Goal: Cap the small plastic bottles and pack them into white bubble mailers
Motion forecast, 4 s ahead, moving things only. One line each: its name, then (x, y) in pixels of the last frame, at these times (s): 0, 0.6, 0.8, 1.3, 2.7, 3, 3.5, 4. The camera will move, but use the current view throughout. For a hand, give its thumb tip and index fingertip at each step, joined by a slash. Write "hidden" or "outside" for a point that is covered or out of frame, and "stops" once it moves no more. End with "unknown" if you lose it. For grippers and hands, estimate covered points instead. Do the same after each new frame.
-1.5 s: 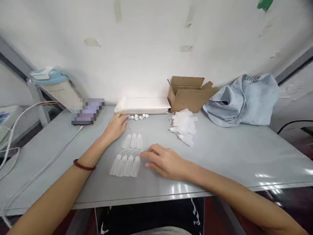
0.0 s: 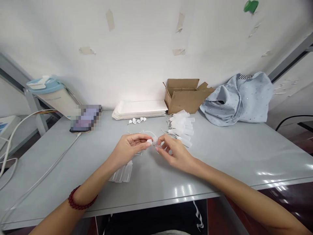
small white bottle cap: (149, 142) (149, 142) (150, 145) (149, 145) (151, 147) (152, 147) stops
left hand: (151, 142)/(152, 139) (149, 143)/(152, 145) (152, 146)/(152, 147) (152, 144)/(154, 144) (154, 147)/(156, 152) (154, 148)/(156, 150) (155, 149)/(150, 160) (156, 151)/(151, 161)

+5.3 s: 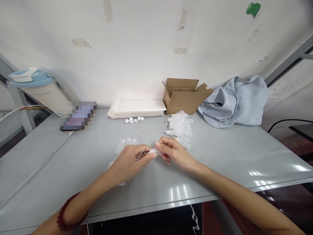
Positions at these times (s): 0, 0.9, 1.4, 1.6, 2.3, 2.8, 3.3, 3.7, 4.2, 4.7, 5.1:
small translucent plastic bottle: (157, 151) (180, 119) hidden hidden hidden hidden hidden hidden hidden hidden hidden
small translucent plastic bottle: (134, 142) (134, 142) (134, 142) (134, 142) (146, 141) (157, 132) (151, 139) (152, 146) (154, 146) stops
small white bottle cap: (152, 151) (173, 117) hidden hidden hidden hidden hidden hidden hidden hidden hidden
small white bottle cap: (127, 121) (127, 121) (126, 122) (126, 123) (125, 125) (131, 132) (140, 136) (145, 147) stops
left hand: (155, 154)/(148, 165) (122, 127)/(123, 127) (124, 128)/(130, 122) (125, 128)/(131, 122) (126, 127)/(130, 127) (133, 131)/(129, 134) (144, 136)/(145, 134) (150, 148)/(149, 150) (148, 142)/(149, 153) (152, 149)/(152, 148) (151, 150)/(151, 154)
right hand: (155, 143)/(162, 152) (179, 119)/(180, 116) (150, 153)/(147, 144) (139, 166)/(135, 153) (147, 148)/(146, 146) (160, 133)/(163, 134) (155, 140)/(153, 139) (155, 145)/(152, 146) (155, 140)/(153, 148) (158, 137)/(155, 147) (158, 137)/(156, 147)

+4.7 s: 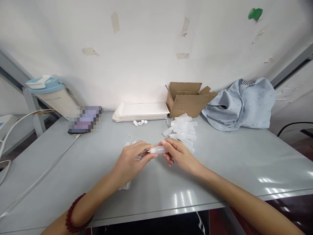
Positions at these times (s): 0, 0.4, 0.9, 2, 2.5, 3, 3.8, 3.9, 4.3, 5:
small translucent plastic bottle: (159, 149) (159, 151) (159, 151) (160, 152) (160, 151) (163, 136) (184, 121) (184, 120) hidden hidden
small translucent plastic bottle: (126, 185) (126, 185) (126, 185) (126, 185) (126, 185) (126, 185) (126, 185) (126, 185) (126, 185) (128, 176)
small white bottle cap: (153, 150) (152, 151) (152, 151) (154, 154) (155, 153) (157, 138) hidden hidden hidden hidden
small white bottle cap: (135, 123) (135, 123) (135, 123) (135, 123) (135, 123) (135, 123) (148, 123) (148, 124) (138, 131) (142, 135)
left hand: (156, 153)/(156, 152) (155, 154)/(155, 157) (154, 148)/(149, 165) (154, 156)/(153, 160) (155, 154)/(150, 169) (152, 144)/(150, 143) (151, 124)/(148, 127) (150, 126)/(147, 129) (140, 133)/(138, 133) (143, 138)/(143, 137)
right hand: (162, 141)/(159, 151) (162, 141)/(160, 151) (159, 153)/(157, 151) (160, 142)/(170, 153) (163, 143)/(161, 155) (170, 133)/(167, 137) (184, 129)/(183, 128) (184, 129)/(183, 127) (161, 150)/(160, 153) (132, 184)/(135, 183)

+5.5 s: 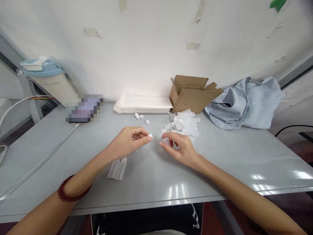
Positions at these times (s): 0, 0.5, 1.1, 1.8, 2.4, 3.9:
small translucent plastic bottle: (166, 141) (167, 143) (168, 148) (169, 150) (168, 147) (166, 137)
small white bottle cap: (150, 136) (156, 136) (158, 144) (160, 149) (160, 145) (160, 138)
left hand: (154, 138)/(151, 141) (157, 138)/(158, 140) (158, 143)/(151, 155) (161, 153)/(156, 152) (162, 148)/(162, 150) (160, 138)/(155, 151)
right hand: (162, 145)/(162, 142) (168, 142)/(170, 140) (165, 140)/(167, 146) (163, 138)/(164, 147) (165, 136)/(165, 144) (167, 134)/(168, 146)

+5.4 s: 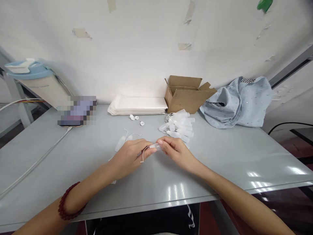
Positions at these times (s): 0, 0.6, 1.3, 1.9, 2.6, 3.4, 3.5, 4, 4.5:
small translucent plastic bottle: (157, 146) (157, 145) (160, 134) (177, 122) hidden hidden hidden hidden hidden
small translucent plastic bottle: (129, 138) (129, 138) (129, 138) (129, 138) (129, 138) (119, 144) (120, 144) (133, 133) (162, 128)
small white bottle cap: (152, 147) (151, 146) (155, 134) hidden hidden hidden hidden hidden hidden
small white bottle cap: (142, 123) (142, 123) (142, 123) (142, 124) (135, 128) (127, 117) (127, 117) (131, 125) (145, 137)
left hand: (154, 149)/(150, 155) (153, 146)/(148, 159) (145, 143)/(146, 138) (140, 126)/(146, 124) (137, 129)/(136, 129) (128, 120)/(128, 122) (127, 120)/(127, 121) (133, 125)/(131, 127) (148, 138)/(150, 137)
right hand: (159, 141)/(160, 152) (160, 143)/(153, 147) (164, 134)/(161, 135) (174, 126)/(172, 123) (168, 141)/(168, 138) (127, 143)/(139, 149) (123, 145)/(135, 150) (139, 141)/(146, 146) (163, 137)/(167, 137)

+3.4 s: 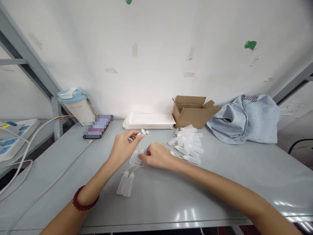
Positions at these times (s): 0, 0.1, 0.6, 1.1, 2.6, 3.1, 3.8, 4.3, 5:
small translucent plastic bottle: (140, 156) (140, 156) (151, 147) (177, 143) (171, 153) (172, 154) (174, 151) (176, 149) (192, 136)
small white bottle cap: (142, 133) (142, 132) (145, 139) (159, 150) (160, 155) (162, 156) (163, 155) (164, 156) (179, 135)
left hand: (143, 135)/(142, 136) (142, 134)/(141, 136) (147, 139)/(145, 141) (161, 151)/(162, 151) (160, 150)/(158, 161) (162, 155)/(162, 161) (164, 152)/(159, 169) (166, 158)/(162, 167) (157, 145)/(155, 143)
right hand: (141, 156)/(151, 162) (137, 158)/(147, 164) (151, 154)/(158, 159) (174, 151)/(178, 152) (169, 161)/(172, 159) (169, 161)/(171, 160) (172, 160)/(173, 159) (173, 153)/(176, 155) (183, 139)/(186, 138)

